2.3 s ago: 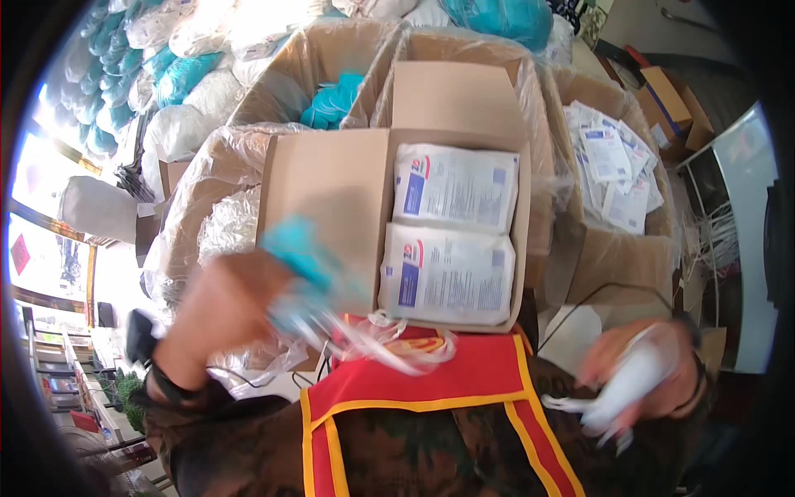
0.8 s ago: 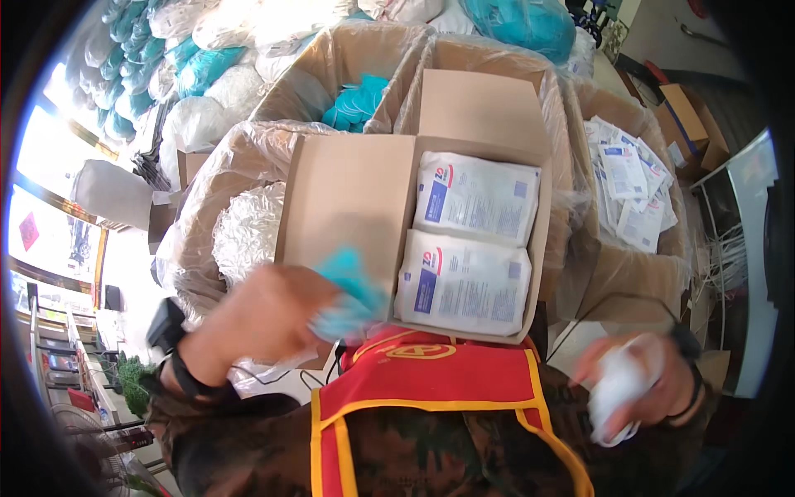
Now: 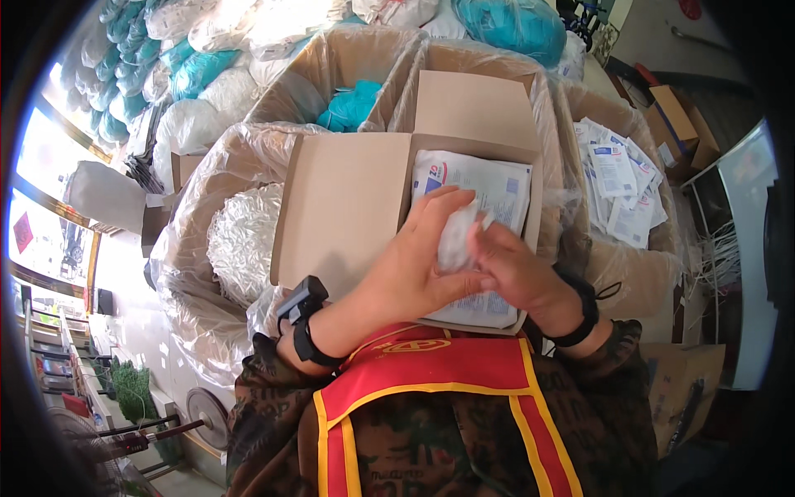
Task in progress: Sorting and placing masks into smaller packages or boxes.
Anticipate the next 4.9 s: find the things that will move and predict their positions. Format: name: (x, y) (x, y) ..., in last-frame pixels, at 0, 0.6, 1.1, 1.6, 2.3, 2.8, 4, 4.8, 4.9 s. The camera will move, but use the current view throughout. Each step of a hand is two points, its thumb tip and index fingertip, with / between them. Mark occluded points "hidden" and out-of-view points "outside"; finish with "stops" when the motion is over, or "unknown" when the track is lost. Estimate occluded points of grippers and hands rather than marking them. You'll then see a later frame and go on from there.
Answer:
bundle of white elastic straps: (460, 239) (208, 223) hidden hidden hidden hidden hidden hidden hidden
white printed mask packet: (478, 307) (478, 307) (445, 283) (454, 289) (461, 265) (480, 286) (450, 277) (464, 283) (469, 288)
left hand: (471, 270)/(465, 195) (192, 230)/(174, 194) (389, 248)/(386, 218) (431, 245)/(428, 245) (412, 201)/(409, 212) (446, 228)/(435, 230) (428, 221)/(427, 234) (428, 287)/(447, 257) (430, 289)/(446, 262)
right hand: (472, 226)/(443, 225) (467, 266)/(459, 234) (478, 268)/(477, 258) (453, 252)/(452, 236) (481, 236)/(476, 218) (463, 244)/(474, 230) (454, 261)/(460, 257) (473, 253)/(486, 242) (473, 254)/(483, 244)

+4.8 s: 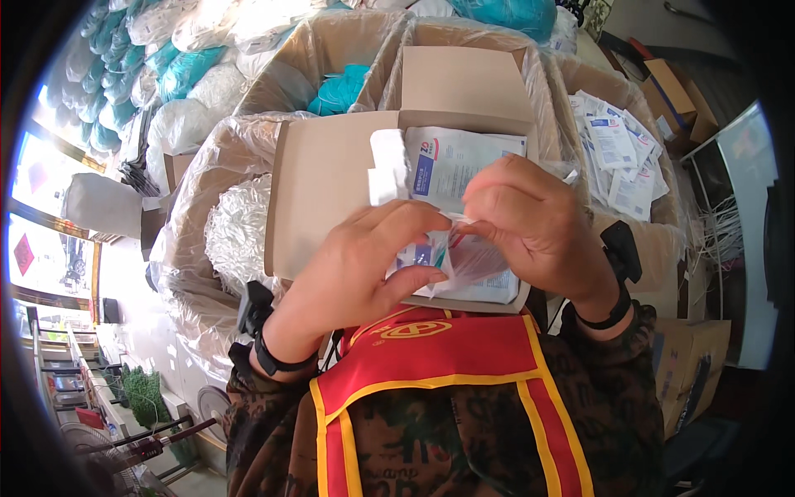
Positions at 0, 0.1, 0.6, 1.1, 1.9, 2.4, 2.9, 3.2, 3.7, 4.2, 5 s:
white printed mask packet: (460, 258) (465, 264) (472, 271) (456, 278) (455, 260) (634, 190) (638, 183) (646, 142) hidden hidden hidden
teal folded mask with white straps: (439, 255) (441, 256) hidden hidden (466, 232) (425, 146) (211, 121) (350, 120) (476, 167) (464, 176) (425, 188)
left hand: (424, 266)/(442, 234) (426, 268)/(441, 239) (435, 297)/(447, 220) (450, 281)/(456, 223) (424, 254)/(426, 228) (357, 176)/(359, 151) (189, 168)/(197, 146) (293, 153)/(294, 138) (419, 181)/(406, 166) (397, 182)/(391, 168) (336, 144)/(376, 154)
right hand: (469, 228)/(482, 215) (469, 228)/(479, 217) (468, 213)/(481, 207) (459, 240)/(462, 234) (533, 242)/(541, 235) (657, 204)/(654, 196) (654, 204)/(650, 197) (666, 172)/(662, 167) (523, 173)/(516, 155) (507, 207)/(508, 195) (484, 193)/(489, 186)

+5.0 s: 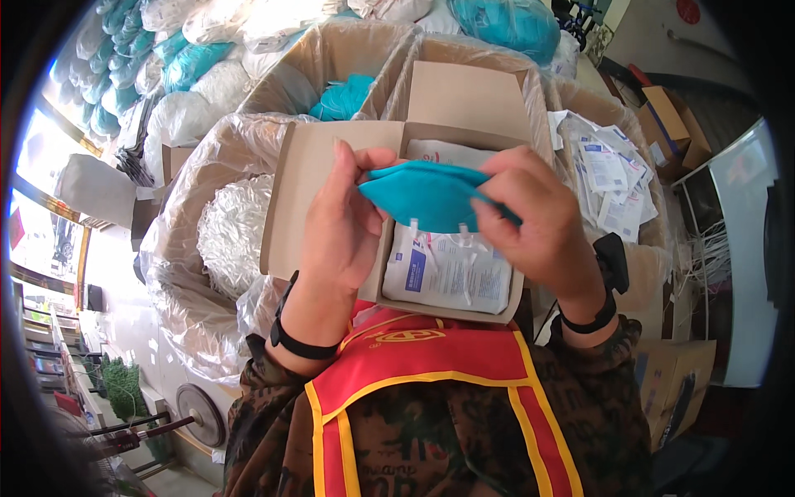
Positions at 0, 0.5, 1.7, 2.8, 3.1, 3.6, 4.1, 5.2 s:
teal folded mask with white straps: (429, 195) (219, 287) (362, 297) (357, 261) (388, 281) (357, 269) (362, 311) (366, 317)
white printed mask packet: (447, 267) (447, 267) (442, 271) (450, 326) (456, 276) (469, 239) (455, 257) (471, 287)
teal folded mask with white straps: hidden hidden hidden (483, 304) (476, 279) (464, 238) (463, 236) hidden
left hand: (346, 147)/(384, 160) (119, 198)/(146, 229) (408, 237)/(404, 233) (380, 178)/(373, 187) (430, 232)/(425, 227) (376, 175)/(375, 182) (400, 249)/(431, 213) (419, 289)/(452, 237)
right hand: (484, 203)/(489, 196) (449, 242)/(454, 225) (457, 251)/(457, 235) (479, 398)/(475, 386) (472, 237)/(472, 213) (460, 337)/(465, 329) (500, 244)/(504, 237) (479, 253)/(483, 243)

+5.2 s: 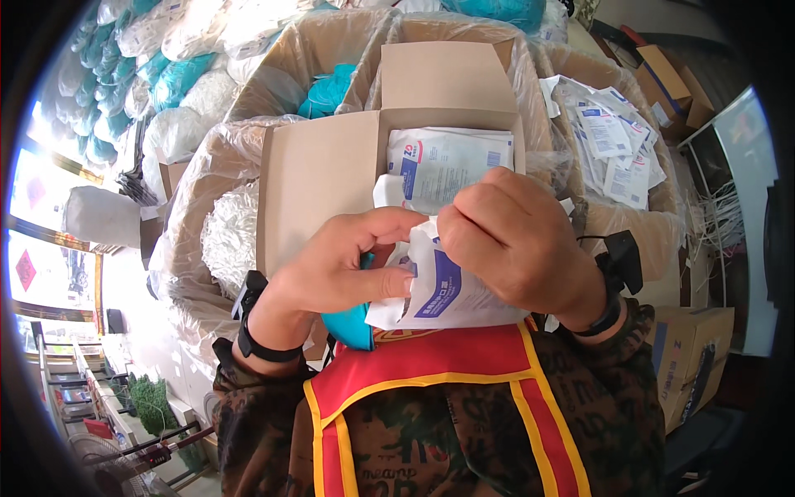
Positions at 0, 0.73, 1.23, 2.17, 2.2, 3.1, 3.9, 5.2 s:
teal folded mask with white straps: (349, 321) (365, 320) (374, 320) (393, 305) (388, 298) (335, 247) (375, 275) (352, 279)
white printed mask packet: (453, 283) (426, 248) (433, 247) (481, 238) (463, 227) (625, 167) (619, 114) (619, 114)
teal folded mask with white straps: hidden (443, 213) (452, 222) (413, 204) (420, 175) (351, 124) (447, 152) (361, 261)
left hand: (401, 287)/(433, 228) (411, 259)/(404, 224) (420, 261)/(411, 214) (378, 227)/(379, 206) (368, 217)/(370, 198) (311, 152)/(306, 149) (397, 179)/(393, 161) (282, 170)/(313, 214)
right hand: (461, 244)/(461, 235) (485, 234)/(486, 204) (533, 225)/(536, 218) (591, 238)/(588, 236) (598, 235)/(594, 233) (659, 203)/(654, 197) (518, 135)/(521, 118) (398, 307)/(393, 284)

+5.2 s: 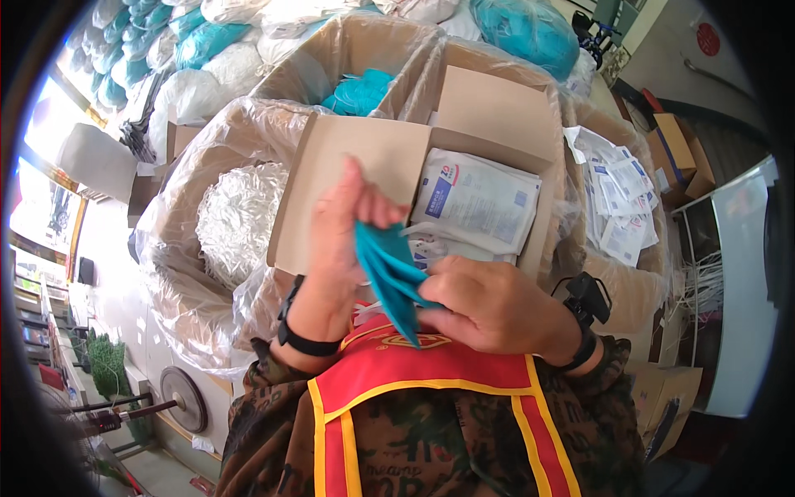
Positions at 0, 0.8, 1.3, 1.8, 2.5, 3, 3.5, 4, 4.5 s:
teal folded mask with white straps: (385, 286) (356, 278) (360, 282) (422, 282) (424, 301) (418, 287) (435, 293) (376, 260) (402, 316)
teal folded mask with white straps: (404, 271) (371, 269) (377, 279) (440, 271) (440, 293) (434, 283) (452, 288) (394, 252) (414, 323)
white printed mask packet: (476, 203) (472, 218) (467, 242) (487, 237) (513, 230) (500, 263) (550, 236) (500, 254) (534, 288)
left hand: (337, 160)/(357, 213) (341, 176)/(330, 215) (396, 202)/(383, 197) (437, 197)/(432, 200) (446, 208)/(446, 219) (461, 215)/(460, 213) (460, 196)/(459, 204) (406, 174)/(404, 166) (437, 269)/(436, 240)
right hand: (431, 321)/(435, 298) (484, 209)/(491, 182) (479, 247)/(482, 220) (511, 227)/(503, 204) (479, 289)/(486, 282) (513, 261)/(521, 247) (495, 294)/(503, 290) (539, 251)/(541, 247) (491, 258)/(495, 245)

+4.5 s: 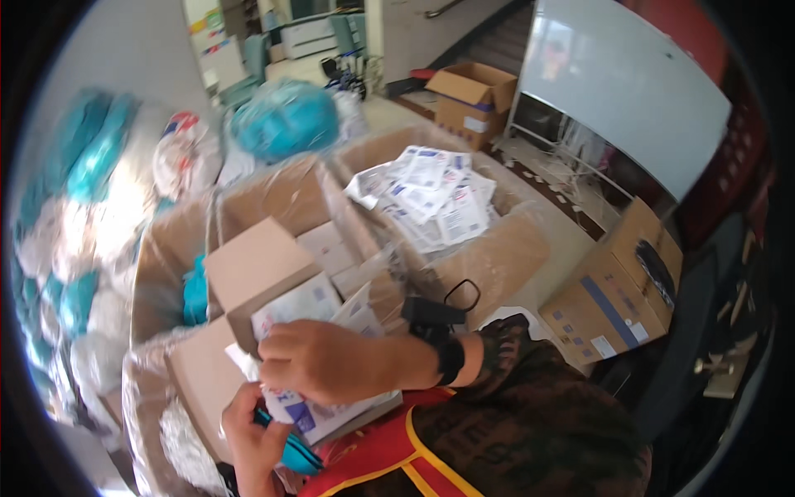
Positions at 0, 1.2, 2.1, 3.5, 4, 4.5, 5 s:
teal folded mask with white straps: (294, 452) (296, 455) (290, 447) (239, 421) (273, 433) (277, 399) (253, 383)
teal folded mask with white straps: (306, 451) (308, 451) (303, 443) (248, 410) (284, 422) (274, 380) (249, 374)
white printed mask packet: (325, 391) (301, 406) (316, 391) (383, 225) stops
teal folded mask with white straps: hidden (273, 397) (278, 393) (211, 343) (257, 352) (257, 368) (244, 366)
left hand: (290, 409)/(274, 392) (293, 399)/(276, 370) (273, 411)/(262, 394) (182, 352)/(186, 350) (214, 352)/(222, 343) (194, 348)/(215, 329) (199, 339)/(217, 350)
right hand: (290, 391)/(284, 382) (323, 381)/(321, 371) (371, 362)/(369, 356) (351, 367)/(350, 361) (285, 316)/(286, 306) (286, 384)/(279, 381) (292, 395)/(240, 351)

